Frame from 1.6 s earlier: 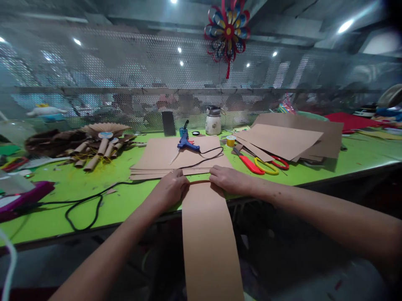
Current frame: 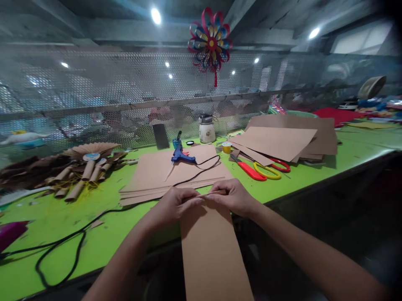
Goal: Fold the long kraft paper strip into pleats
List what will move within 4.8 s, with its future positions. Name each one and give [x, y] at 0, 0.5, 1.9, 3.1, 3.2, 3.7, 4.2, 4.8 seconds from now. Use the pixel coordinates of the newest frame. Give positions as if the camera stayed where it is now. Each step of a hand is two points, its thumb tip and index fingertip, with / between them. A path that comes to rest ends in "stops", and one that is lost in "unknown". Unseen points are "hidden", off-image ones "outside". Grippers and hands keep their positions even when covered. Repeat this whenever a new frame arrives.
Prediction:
long kraft paper strip: [212, 246] [210, 246] [216, 248] [218, 251] [218, 251] [219, 251] [217, 247] [220, 249]
left hand: [203, 200]/[203, 206] [200, 199]/[198, 207] [201, 200]/[203, 204] [203, 203]/[200, 212] [203, 202]/[199, 212] [203, 201]/[197, 213] [204, 200]/[200, 210] [204, 198]/[202, 208]
right hand: [207, 199]/[209, 200] [221, 179]/[217, 193] [216, 190]/[217, 195] [213, 187]/[214, 189] [209, 192]/[210, 196] [210, 195]/[209, 201] [221, 177]/[221, 191] [213, 188]/[214, 198]

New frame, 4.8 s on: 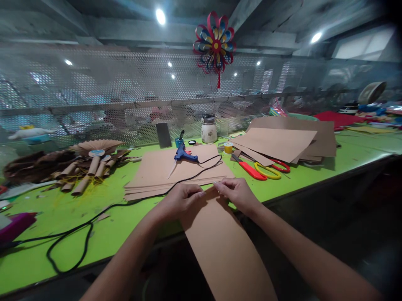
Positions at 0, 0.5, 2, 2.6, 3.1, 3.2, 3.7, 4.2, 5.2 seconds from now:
long kraft paper strip: [222, 242] [226, 242] [232, 240] [229, 231] [232, 237] [232, 238] [228, 233] [224, 232] [227, 237]
left hand: [207, 194]/[204, 204] [209, 194]/[207, 203] [214, 194]/[212, 203] [218, 192]/[215, 203] [215, 192]/[207, 203] [214, 192]/[208, 203] [216, 193]/[212, 205] [217, 196]/[217, 205] [214, 199]/[205, 211]
right hand: [216, 184]/[216, 194] [217, 188]/[220, 194] [218, 187]/[222, 193] [220, 187]/[224, 193] [216, 187]/[222, 187] [215, 188]/[217, 186] [217, 186]/[221, 193] [215, 189]/[219, 193] [217, 188]/[223, 194]

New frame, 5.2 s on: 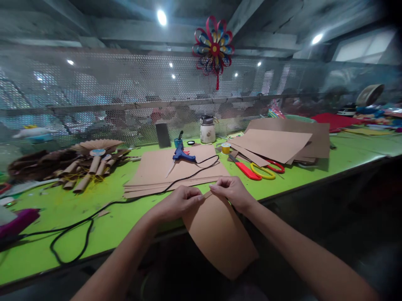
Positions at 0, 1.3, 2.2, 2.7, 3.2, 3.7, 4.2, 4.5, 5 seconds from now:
long kraft paper strip: [219, 232] [218, 226] [214, 224] [209, 226] [209, 230] [205, 230] [209, 232] [208, 231] [205, 234]
left hand: [207, 198]/[200, 209] [198, 189]/[197, 204] [194, 185]/[200, 194] [193, 189]/[186, 202] [196, 193]/[198, 195] [195, 199]/[197, 199] [195, 193]/[192, 205] [193, 195]/[195, 202] [191, 196]/[186, 206]
right hand: [211, 187]/[218, 193] [206, 177]/[208, 183] [209, 176]/[210, 181] [207, 179]/[209, 184] [206, 188]/[207, 192] [205, 190]/[206, 194] [205, 190]/[207, 196] [199, 193]/[198, 196] [200, 192]/[202, 195]

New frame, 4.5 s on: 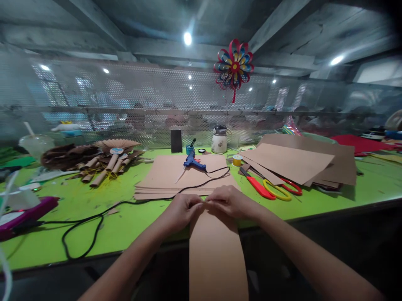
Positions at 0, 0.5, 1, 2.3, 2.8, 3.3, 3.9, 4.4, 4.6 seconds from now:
long kraft paper strip: [216, 249] [213, 252] [207, 253] [210, 255] [211, 258] [212, 253] [208, 242] [207, 245] [207, 246]
left hand: [203, 206]/[204, 213] [201, 207]/[195, 217] [198, 213]/[194, 215] [202, 206]/[193, 217] [202, 207]/[194, 216] [203, 206]/[191, 222] [203, 208]/[194, 220] [206, 212]/[197, 222] [204, 212]/[200, 219]

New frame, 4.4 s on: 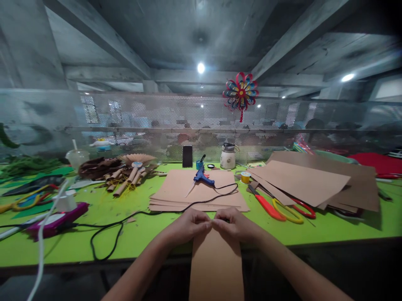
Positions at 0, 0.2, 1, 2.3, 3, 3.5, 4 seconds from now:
long kraft paper strip: [216, 259] [215, 261] [215, 266] [212, 270] stops
left hand: [215, 225]/[207, 235] [213, 225]/[210, 233] [214, 226]/[214, 229] [211, 229]/[210, 229] [198, 230]/[199, 229] [199, 229]/[198, 228] [203, 222]/[199, 227]
right hand: [215, 222]/[219, 231] [216, 221]/[219, 229] [217, 228]/[220, 232] [219, 227]/[222, 230] [222, 229]/[222, 232] [225, 228]/[220, 227] [225, 223]/[220, 222]

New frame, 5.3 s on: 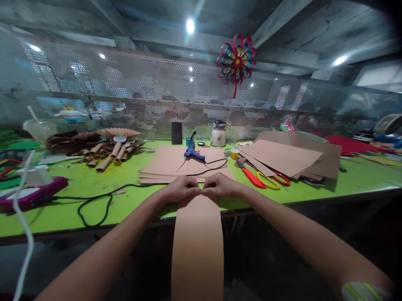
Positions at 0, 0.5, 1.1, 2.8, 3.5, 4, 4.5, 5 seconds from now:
long kraft paper strip: [199, 241] [195, 242] [206, 231] [188, 219] [209, 220] [207, 217] [208, 221] [207, 220]
left hand: [202, 191]/[198, 195] [202, 189]/[195, 195] [195, 184]/[188, 190] [202, 181]/[208, 182] [196, 182]/[195, 183] [203, 184]/[204, 185] [203, 185]/[205, 186] [200, 185]/[201, 186]
right hand: [203, 192]/[204, 194] [213, 194]/[208, 192] [219, 181]/[213, 180] [205, 177]/[203, 179] [209, 181]/[207, 183] [208, 183]/[205, 185] [207, 183]/[208, 188] [209, 183]/[211, 190]

